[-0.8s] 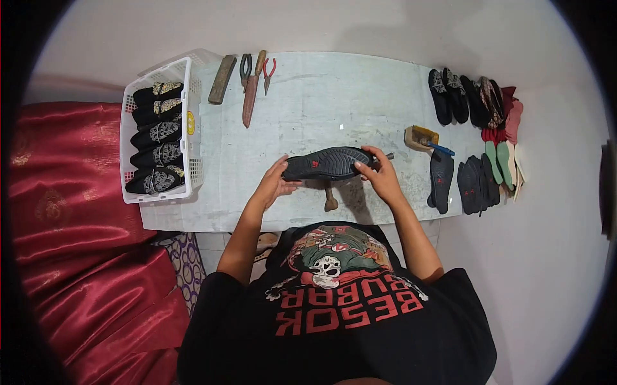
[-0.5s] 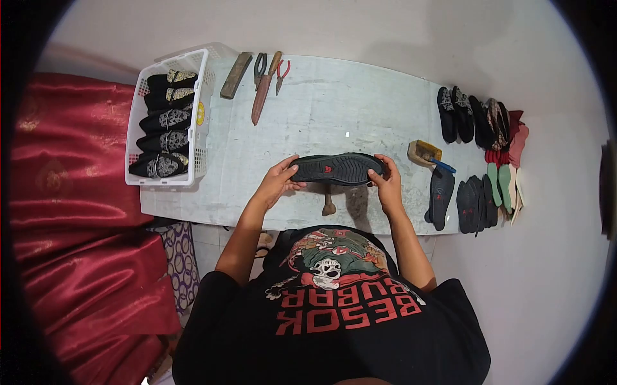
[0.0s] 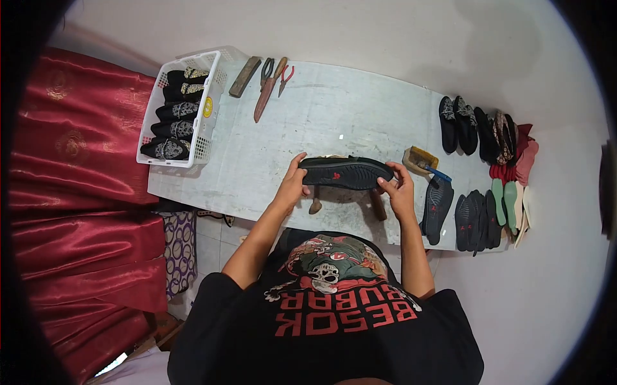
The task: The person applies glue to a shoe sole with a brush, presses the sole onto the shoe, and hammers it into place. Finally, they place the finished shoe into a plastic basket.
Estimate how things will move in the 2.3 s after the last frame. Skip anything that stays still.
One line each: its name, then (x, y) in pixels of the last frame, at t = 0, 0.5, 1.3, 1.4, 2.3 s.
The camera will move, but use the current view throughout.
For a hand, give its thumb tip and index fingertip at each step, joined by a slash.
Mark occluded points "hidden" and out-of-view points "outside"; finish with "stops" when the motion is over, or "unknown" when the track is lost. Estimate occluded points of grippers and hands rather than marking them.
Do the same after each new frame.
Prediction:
black loafer with gold embroidery: (345, 173) (359, 181) (276, 189) (256, 181) (165, 127)
left hand: (303, 171)/(306, 156) (311, 185)/(311, 159) (225, 176)/(237, 168) (212, 170)/(223, 163) (142, 121)/(151, 117)
right hand: (380, 178)/(388, 163) (396, 195)/(405, 177) (319, 197)/(315, 191) (295, 190)/(292, 184) (183, 128)/(177, 115)

